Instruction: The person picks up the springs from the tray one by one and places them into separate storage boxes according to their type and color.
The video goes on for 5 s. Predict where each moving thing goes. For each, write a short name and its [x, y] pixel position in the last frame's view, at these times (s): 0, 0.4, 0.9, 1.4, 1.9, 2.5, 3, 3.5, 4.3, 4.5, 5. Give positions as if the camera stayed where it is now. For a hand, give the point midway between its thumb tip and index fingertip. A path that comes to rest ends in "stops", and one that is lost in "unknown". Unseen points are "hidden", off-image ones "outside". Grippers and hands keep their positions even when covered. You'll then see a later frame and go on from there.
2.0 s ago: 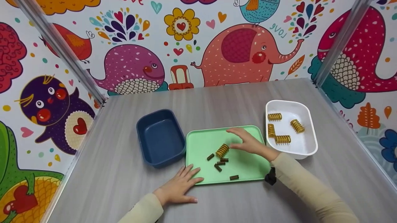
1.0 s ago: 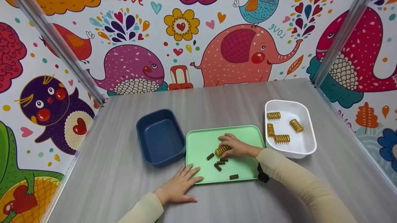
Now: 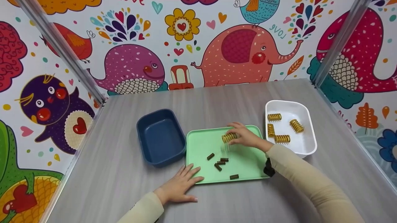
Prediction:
large yellow spring: [229, 138] [241, 124] [263, 110] [275, 109] [280, 114] [279, 124] [277, 132] [277, 134] stops
right hand: [227, 142] [239, 129] [260, 115] [272, 113] [276, 118] [277, 129] [276, 137] [276, 139] [273, 126] [270, 122] [258, 119]

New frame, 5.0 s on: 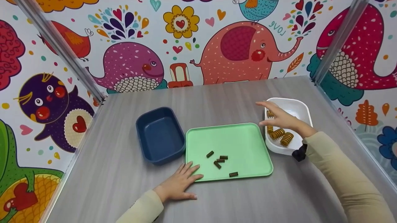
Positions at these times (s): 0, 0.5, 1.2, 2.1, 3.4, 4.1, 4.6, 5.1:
left hand: [200, 189] [200, 189] [200, 188] [204, 163] [213, 159] stops
right hand: [257, 117] [244, 138] [244, 163] [259, 178] [264, 175] stops

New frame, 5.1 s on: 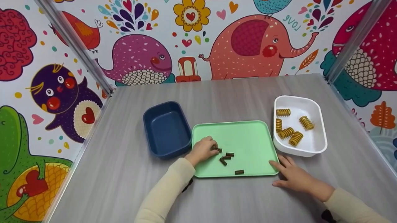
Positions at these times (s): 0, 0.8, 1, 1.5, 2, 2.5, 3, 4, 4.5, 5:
small brown spring: [218, 149] [215, 141] [213, 138] [200, 130] [182, 125] [171, 125] [173, 129] [169, 139] [170, 143] [170, 143]
left hand: [218, 154] [214, 145] [212, 143] [199, 135] [183, 129] [171, 129] [173, 133] [174, 137] [195, 127] [222, 144]

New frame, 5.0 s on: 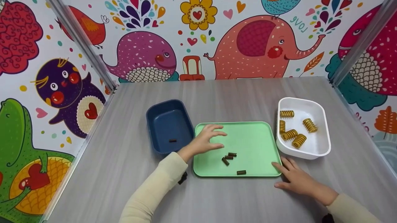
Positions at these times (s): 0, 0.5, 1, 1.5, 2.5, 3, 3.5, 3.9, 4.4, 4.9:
small brown spring: [232, 154] [232, 154] [232, 151] [232, 149] [230, 151] [228, 149] [227, 151] [226, 151] [224, 140] [213, 128]
left hand: [225, 143] [232, 153] [230, 153] [236, 153] [235, 157] [230, 156] [229, 156] [228, 156] [226, 145] [216, 133]

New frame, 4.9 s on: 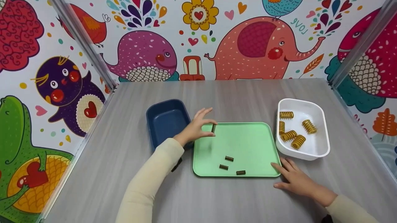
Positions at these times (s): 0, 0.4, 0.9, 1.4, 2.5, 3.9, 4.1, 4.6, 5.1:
small brown spring: [213, 128] [197, 122] [181, 124] [175, 131] hidden [172, 135] stops
left hand: [216, 133] [199, 127] [184, 128] [176, 136] [178, 129] [226, 168] [225, 171] [224, 170] [223, 166]

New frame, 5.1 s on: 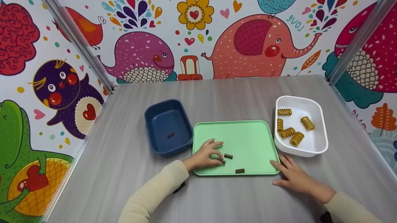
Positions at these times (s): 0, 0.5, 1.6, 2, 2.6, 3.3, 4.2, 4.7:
small brown spring: [221, 160] [218, 151] [190, 123] [184, 121] [180, 120] [175, 127] [176, 138] [177, 140]
left hand: [222, 165] [218, 156] [191, 128] [185, 125] [180, 124] [177, 132] [178, 142] [180, 137]

